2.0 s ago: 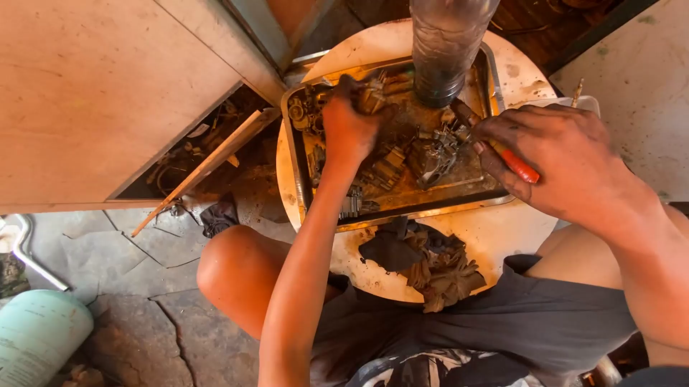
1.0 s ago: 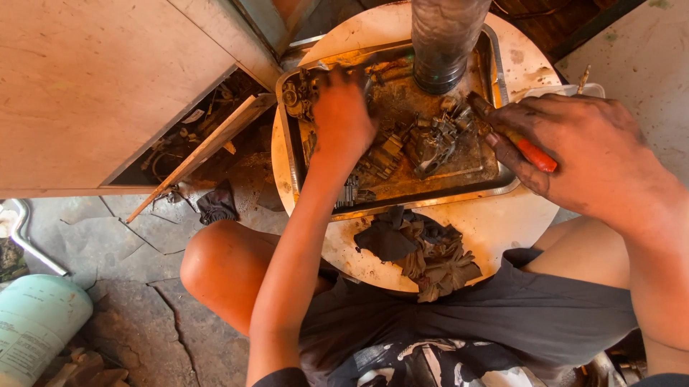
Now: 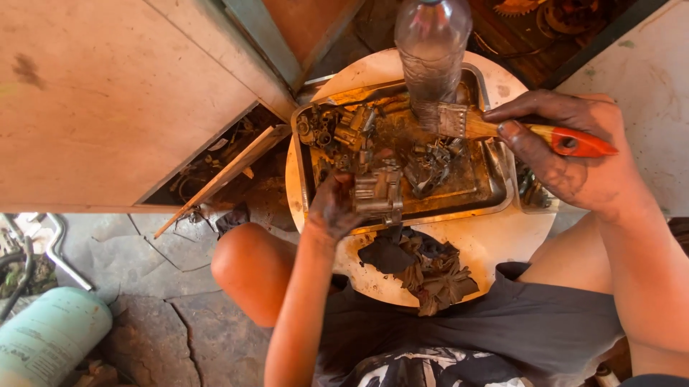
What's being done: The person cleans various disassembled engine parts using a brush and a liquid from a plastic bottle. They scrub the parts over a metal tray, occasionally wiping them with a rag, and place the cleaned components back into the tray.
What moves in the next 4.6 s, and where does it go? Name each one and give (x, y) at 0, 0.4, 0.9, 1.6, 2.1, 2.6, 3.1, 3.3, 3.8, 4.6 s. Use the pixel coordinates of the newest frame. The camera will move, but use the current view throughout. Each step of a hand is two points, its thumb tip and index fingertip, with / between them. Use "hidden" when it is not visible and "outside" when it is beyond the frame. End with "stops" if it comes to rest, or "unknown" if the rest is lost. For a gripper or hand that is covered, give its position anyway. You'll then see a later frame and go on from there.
paintbrush with red-tipped wooden handle: (515, 130) (441, 201) (425, 199) (416, 204) (431, 191) (414, 210) (433, 212) (449, 192) (416, 202) (468, 170)
metal carburetor body: (377, 191) (365, 185) (362, 187) (354, 181) (354, 185) (349, 183) (346, 188) (352, 193) (362, 192) (380, 200)
left hand: (350, 167)/(354, 173) (343, 145)/(368, 155) (335, 157)/(356, 158) (326, 156)/(347, 156) (320, 165)/(343, 160) (314, 167)/(335, 163) (313, 164)/(344, 157) (319, 162)/(353, 153) (328, 160)/(357, 152) (354, 170)/(390, 168)
right hand: (504, 127)/(491, 122) (438, 217)/(424, 194) (425, 217)/(414, 203) (415, 224)/(400, 198) (435, 203)/(417, 189) (417, 227)/(399, 211) (437, 234)/(419, 215) (449, 200)/(446, 176) (411, 225)/(402, 198) (457, 182)/(456, 174)

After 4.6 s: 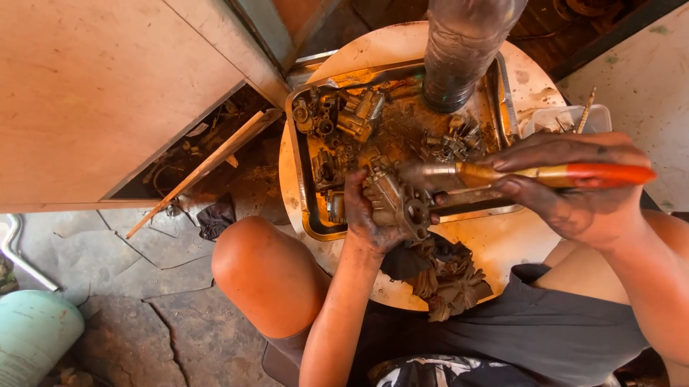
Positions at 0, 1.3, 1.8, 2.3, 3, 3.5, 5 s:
paintbrush with red-tipped wooden handle: (517, 174) (497, 242) (533, 220) (509, 220) (530, 192) (476, 232) (504, 180)
metal carburetor body: (395, 202) (400, 206) (407, 218) (385, 211) (383, 187) (384, 183) (378, 193)
left hand: (365, 167)/(407, 165) (388, 194)/(421, 187) (397, 198)/(422, 191) (380, 179)/(391, 184) (355, 150)/(400, 139) (355, 155)/(400, 152) (367, 164)/(376, 164)
right hand: (501, 188)/(501, 178) (515, 249)/(495, 227) (521, 220)/(510, 209) (502, 225)/(490, 211) (503, 188)/(505, 189) (458, 238)/(457, 225) (493, 182)/(487, 172)

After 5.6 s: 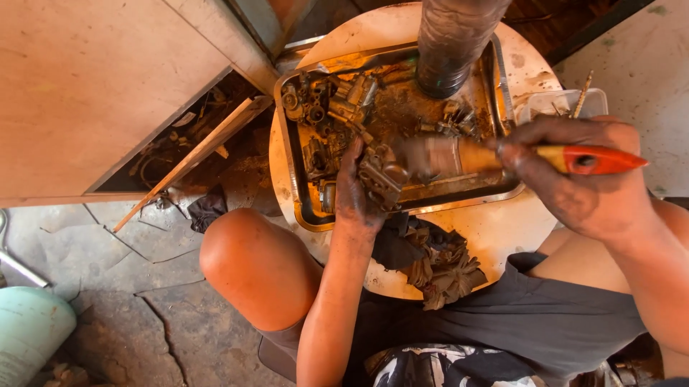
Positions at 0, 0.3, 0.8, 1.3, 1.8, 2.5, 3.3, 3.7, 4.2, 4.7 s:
paintbrush with red-tipped wooden handle: (515, 157) (491, 175) (489, 180) (484, 167) (475, 164) (473, 181) (457, 199) (476, 183) (515, 163) (430, 226)
metal carburetor body: (379, 176) (371, 176) (366, 174) (360, 170) (338, 176) (342, 183) (355, 171) (362, 174) (377, 181) (345, 168)
left hand: (358, 141)/(382, 138) (346, 143)/(373, 138) (330, 145)/(362, 142) (317, 145)/(348, 138) (302, 154)/(340, 134) (304, 163)/(350, 118) (311, 139)/(352, 140) (344, 155)/(361, 153) (355, 162)/(371, 161) (308, 161)/(346, 141)
right hand: (499, 166)/(494, 167) (477, 175)/(471, 165) (488, 178)/(483, 173) (466, 188)/(460, 175) (470, 176)/(463, 163) (464, 184)/(459, 186) (441, 201)/(438, 196) (463, 184)/(461, 176) (490, 167)/(485, 172) (437, 238)/(417, 218)

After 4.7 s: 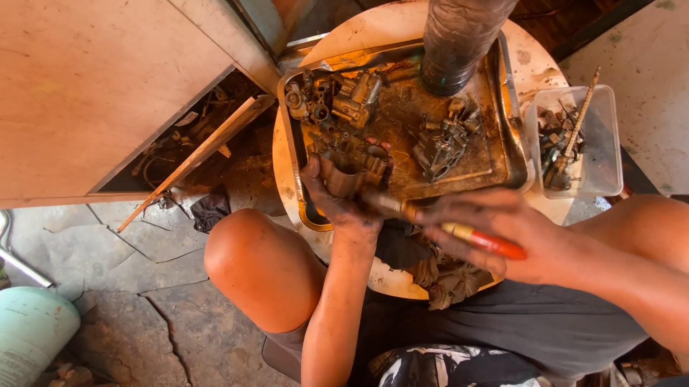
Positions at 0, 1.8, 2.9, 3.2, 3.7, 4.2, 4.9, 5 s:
paintbrush with red-tipped wooden handle: (441, 224) (495, 211) (512, 180) (517, 176) (517, 196) (503, 194) (559, 145) (558, 144)
metal carburetor body: (354, 166) (375, 176) (380, 173) (385, 173) (380, 168) (386, 169) (401, 180) (370, 163)
left hand: (317, 158)/(355, 138) (331, 169)/(402, 122) (341, 148)/(382, 132) (342, 150)/(385, 133) (346, 149)/(375, 134) (363, 152)/(373, 144) (396, 154)/(394, 149) (372, 137)/(366, 127)
right hand: (448, 236)/(428, 216) (483, 224)/(488, 207) (489, 197)/(484, 192) (492, 190)/(487, 184) (496, 206)/(490, 202) (490, 206)/(483, 190) (543, 143)/(547, 130) (542, 150)/(544, 132)

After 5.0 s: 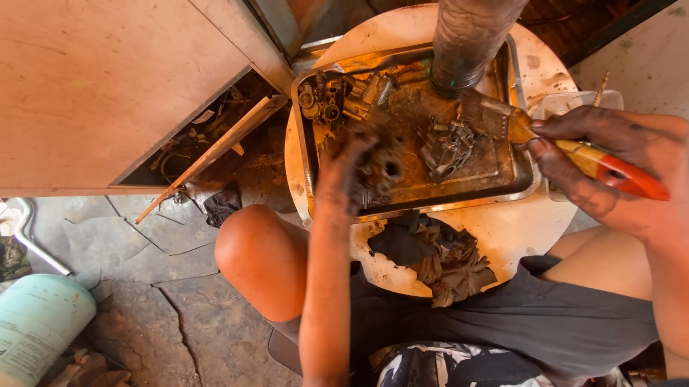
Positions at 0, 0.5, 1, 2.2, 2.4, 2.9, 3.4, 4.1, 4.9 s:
paintbrush with red-tipped wooden handle: (558, 144) (553, 149) (563, 172) (621, 149) (661, 154) (603, 140) (488, 205) (453, 214) (474, 214)
metal carburetor body: (377, 161) (333, 85) (345, 99) (341, 104) stops
metal carburetor body: (447, 149) (447, 149) (447, 149) (454, 143) (455, 126) (431, 124) (395, 157) (373, 156) (375, 151)
left hand: (379, 136)/(375, 127) (349, 90)/(330, 71) (371, 111)/(321, 70) (460, 146)/(441, 122) (427, 111)/(413, 98) (385, 115)/(432, 102) (358, 131)/(414, 119) (346, 138)/(375, 136) (352, 144)/(358, 147)
right hand: (542, 150)/(545, 133) (533, 163)/(527, 136) (547, 189)/(540, 157) (592, 156)/(595, 130) (632, 150)/(633, 135) (596, 132)/(589, 120) (475, 219)/(469, 198) (449, 241)/(441, 219) (465, 222)/(466, 220)

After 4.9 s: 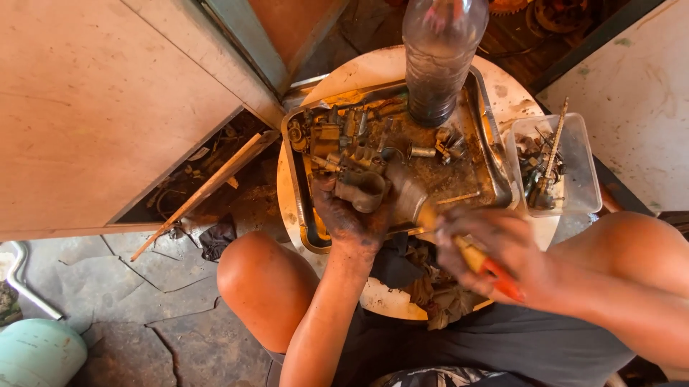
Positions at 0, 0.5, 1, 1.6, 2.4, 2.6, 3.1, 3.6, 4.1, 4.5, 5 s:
paintbrush with red-tipped wooden handle: (452, 232) (466, 230) (465, 233) (509, 232) (512, 226) (504, 220) (504, 217) (541, 190) (494, 228) (509, 209) (502, 229)
metal carburetor body: (357, 180) (358, 179) (359, 175) (360, 195) (384, 205) (383, 200) (388, 203) (394, 205) (367, 192) (378, 189) (369, 190)
left hand: (337, 174)/(343, 177) (325, 166)/(358, 155) (328, 160)/(351, 165) (329, 178)/(390, 147) (363, 181)/(397, 168) (366, 176)/(393, 165) (375, 196)/(381, 181) (382, 191)/(382, 172) (342, 173)/(382, 146) (348, 172)/(384, 140) (336, 168)/(387, 142)
right hand: (445, 240)/(445, 239) (449, 245)/(453, 239) (460, 254)/(445, 235) (497, 236)/(493, 233) (490, 221)/(492, 227) (492, 213)/(492, 222) (486, 212)/(490, 227) (518, 197)/(506, 197) (478, 228)/(471, 227) (485, 219)/(477, 216) (484, 233)/(482, 238)

